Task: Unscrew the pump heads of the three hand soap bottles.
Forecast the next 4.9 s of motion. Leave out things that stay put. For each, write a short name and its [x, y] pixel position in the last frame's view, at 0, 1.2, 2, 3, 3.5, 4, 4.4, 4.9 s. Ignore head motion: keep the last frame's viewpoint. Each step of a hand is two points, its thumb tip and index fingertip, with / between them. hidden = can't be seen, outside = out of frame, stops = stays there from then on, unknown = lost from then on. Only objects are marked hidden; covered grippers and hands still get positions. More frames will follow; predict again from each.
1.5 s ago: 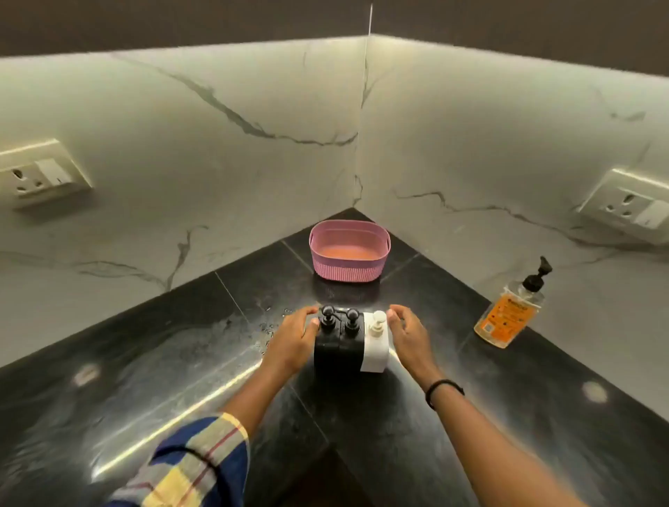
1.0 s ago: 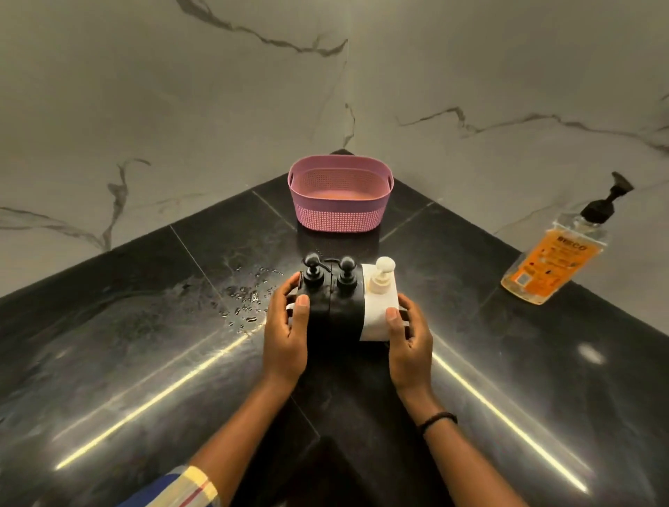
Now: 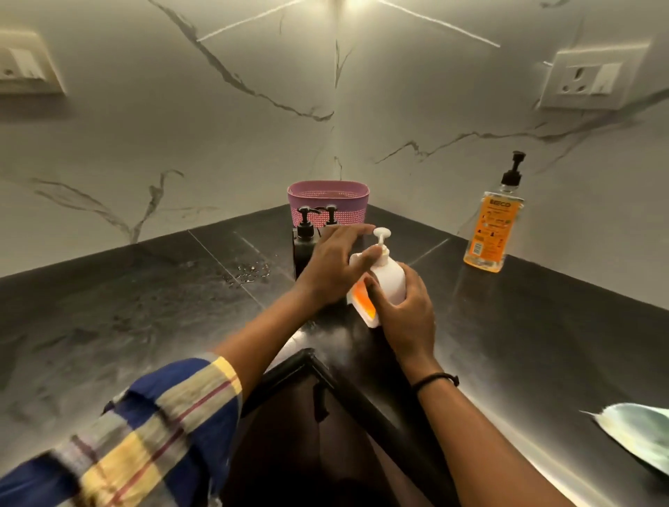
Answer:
small white soap bottle: [378, 287] [375, 292] [371, 291] [379, 275] [390, 257] stops
small black soap bottle: [330, 229] [330, 229] [330, 229] [330, 229] [330, 229] [324, 250] [351, 292] [370, 295]
white pump head: [380, 243] [366, 240] [363, 227] [239, 258] [247, 273] [261, 274] [267, 275] [253, 284]
small black pump head: [330, 215] [330, 215] [330, 215] [330, 215] [330, 215] [332, 217] [360, 251] [360, 248]
left hand: [380, 249]/[376, 236] [384, 253]/[362, 231] [379, 243]/[353, 211] [240, 267]/[222, 251] [247, 279]/[236, 262] [261, 270]/[246, 247] [288, 271]/[278, 259] [373, 263]/[364, 236]
right hand: [373, 277]/[393, 260] [372, 277]/[387, 259] [369, 278]/[387, 259] [375, 267]/[400, 251] [327, 263]/[351, 231] [330, 260]/[348, 238] [355, 298]/[385, 272] [354, 285]/[374, 271]

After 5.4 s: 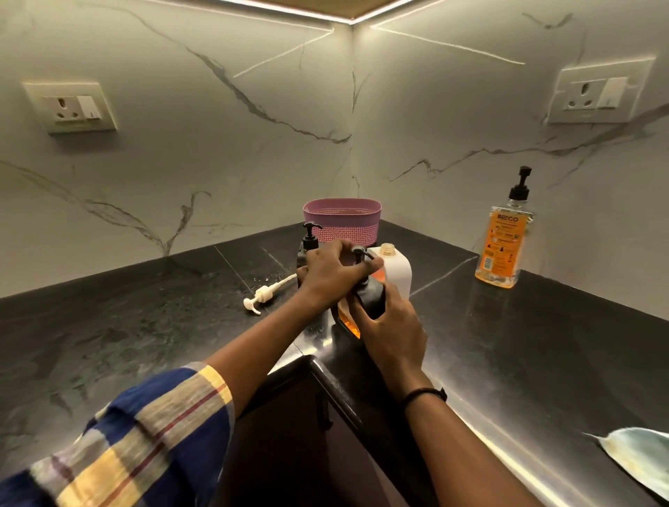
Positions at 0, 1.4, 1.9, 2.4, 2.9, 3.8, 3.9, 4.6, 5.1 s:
small black soap bottle: [363, 304] [358, 304] [358, 296] [374, 290] stops
small black soap bottle: [306, 260] [306, 260] [306, 260] [306, 260] [295, 291] [313, 320] [316, 320] [320, 315] [321, 313]
small black pump head: [360, 259] [313, 232] [239, 269] [243, 284] [246, 284] [242, 296] stops
small black pump head: [310, 235] [310, 235] [310, 235] [310, 235] [303, 253] [315, 272] [317, 270] stops
left hand: [375, 264]/[361, 254] [316, 238]/[305, 201] [243, 272]/[233, 262] [254, 287]/[246, 275] [259, 281]/[251, 266] [322, 281]/[329, 276] [325, 281]/[331, 277] [328, 281]/[311, 252] [323, 279]/[307, 249]
right hand: [350, 296]/[375, 284] [354, 294]/[379, 290] [341, 292]/[377, 271] [283, 282]/[314, 245] [286, 286]/[313, 257] [316, 311]/[337, 285] [318, 308]/[340, 284] stops

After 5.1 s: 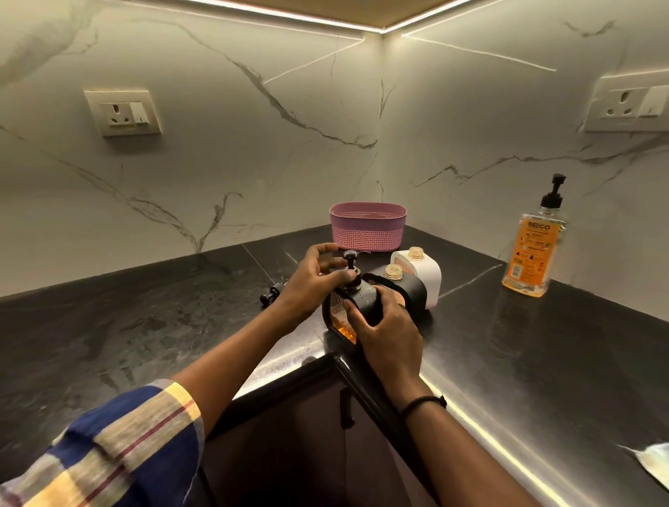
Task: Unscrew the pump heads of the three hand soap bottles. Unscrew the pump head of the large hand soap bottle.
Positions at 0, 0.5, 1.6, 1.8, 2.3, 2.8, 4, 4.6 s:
small black soap bottle: [402, 292] [402, 292] [402, 292] [402, 292] [388, 287] [390, 286] [381, 282] [381, 282]
small black soap bottle: [351, 312] [350, 311] [341, 281] [341, 275] stops
small black pump head: [350, 268] [335, 242] [262, 278] [265, 283] [266, 287] [264, 294] stops
left hand: [353, 279]/[338, 250] [343, 246]/[324, 215] [271, 271]/[261, 273] [272, 275]/[263, 278] [273, 280]/[267, 278] [322, 306]/[324, 295] [304, 280]/[307, 271] [308, 287]/[310, 278]
right hand: [348, 303]/[370, 283] [348, 303]/[372, 283] [329, 279]/[357, 255] [331, 272]/[359, 250] [373, 298]/[381, 281] [389, 304]/[404, 287] [373, 215]/[373, 214] [373, 231]/[376, 228]

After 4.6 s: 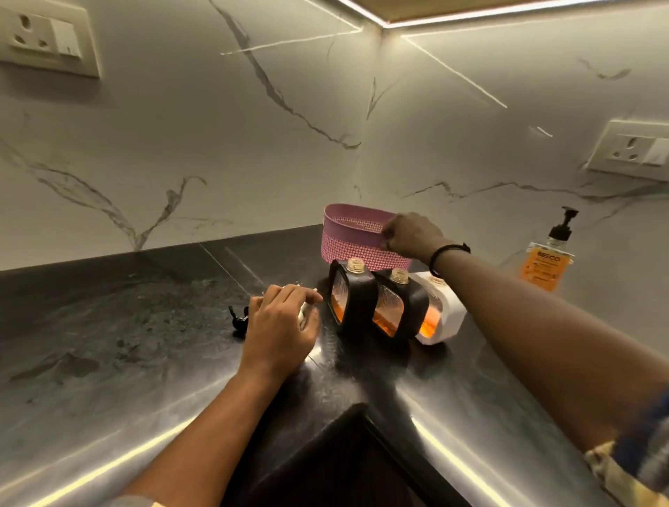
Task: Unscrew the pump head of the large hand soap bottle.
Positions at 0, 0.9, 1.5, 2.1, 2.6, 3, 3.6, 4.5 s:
large clear soap bottle with orange label: [545, 268] [545, 268] [545, 268] [562, 325] [550, 369] [539, 393] [523, 374] [515, 374]
large black pump head with long tube: [562, 225] [562, 225] [562, 225] [596, 252] [583, 272] [568, 267] [541, 260] [544, 254]
left hand: [314, 313]/[318, 302] [343, 319]/[347, 312] [517, 379]/[531, 360] [507, 370]/[509, 351] [599, 278]/[575, 262] [613, 303]/[621, 284] [557, 264]/[547, 255] [534, 275]/[516, 244]
right hand: [380, 246]/[382, 242] [494, 247]/[502, 241] [523, 294]/[569, 293] [537, 332]/[572, 324] [525, 348]/[552, 317] [540, 370]/[512, 326] [504, 341]/[523, 318] [497, 337]/[518, 320]

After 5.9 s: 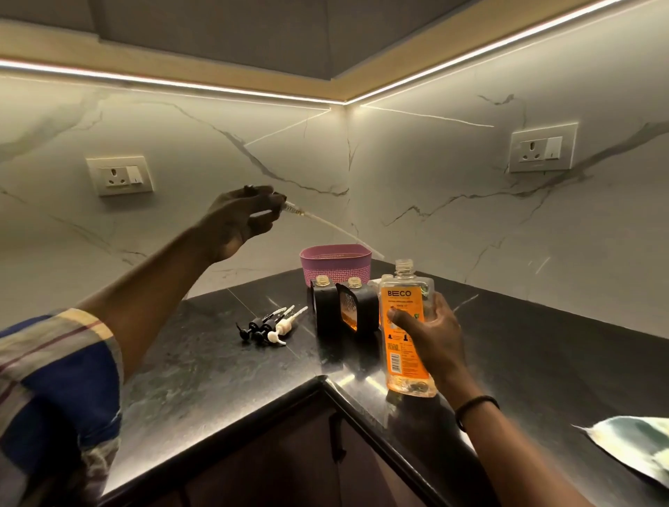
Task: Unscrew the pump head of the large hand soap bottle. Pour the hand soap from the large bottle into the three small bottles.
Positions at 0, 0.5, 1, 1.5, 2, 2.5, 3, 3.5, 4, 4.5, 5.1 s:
small black soap bottle: [324, 307] [324, 307] [324, 307] [324, 307] [327, 302] [317, 302] [308, 326] [338, 333] stops
large clear soap bottle with orange label: [409, 333] [370, 325] [370, 322] [369, 323] [381, 317] [381, 317] [396, 320] [400, 297] [387, 286] [385, 275] [384, 266]
large black pump head with long tube: [277, 201] [234, 300] [254, 317] [259, 326] [253, 332] stops
left hand: [273, 204]/[271, 197] [239, 302]/[227, 299] [260, 321]/[254, 315] [266, 323]/[262, 315] [339, 312]/[310, 288] [329, 305]/[303, 286] [295, 321]/[289, 298] [321, 336]/[314, 307] stops
right hand: [389, 313]/[408, 298] [354, 324]/[386, 285] [356, 331]/[386, 294] [355, 331]/[386, 295] [365, 322]/[396, 294] [365, 321]/[397, 295] [380, 326]/[413, 298] [402, 317]/[399, 276] [385, 296]/[377, 267] [384, 286]/[370, 259] [387, 278]/[363, 254]

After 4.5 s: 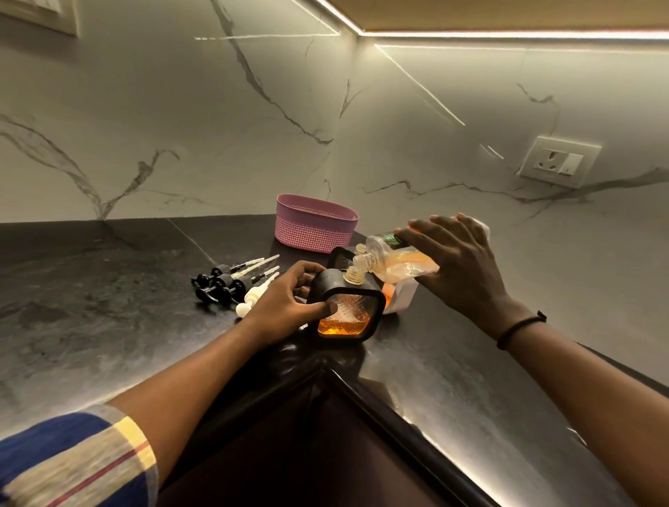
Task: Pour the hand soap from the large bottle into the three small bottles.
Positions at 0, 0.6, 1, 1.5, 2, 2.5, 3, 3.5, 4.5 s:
small black soap bottle: [342, 259] [342, 259] [342, 259] [342, 259] [342, 259] [342, 259] [342, 259] [342, 259] [361, 270]
small black soap bottle: [346, 306] [345, 306] [346, 305] [346, 306] [346, 306] [346, 306] [346, 306] [337, 300] [310, 278]
large clear soap bottle with orange label: [418, 252] [420, 241] [419, 236] [419, 228] [417, 219] [417, 214] [418, 267] [424, 298] [454, 302]
left hand: [334, 307]/[327, 270] [333, 307]/[326, 270] [333, 305]/[326, 269] [332, 307]/[326, 270] [333, 306]/[325, 269] [334, 306]/[327, 270] [335, 308]/[327, 272] [331, 307]/[314, 272] [398, 272]/[349, 250]
right hand: [412, 263]/[407, 230] [416, 255]/[402, 222] [414, 252]/[399, 219] [417, 246]/[398, 214] [414, 242]/[393, 211] [415, 239]/[389, 210] [417, 291]/[412, 245] [410, 305]/[432, 273] [445, 296]/[468, 278]

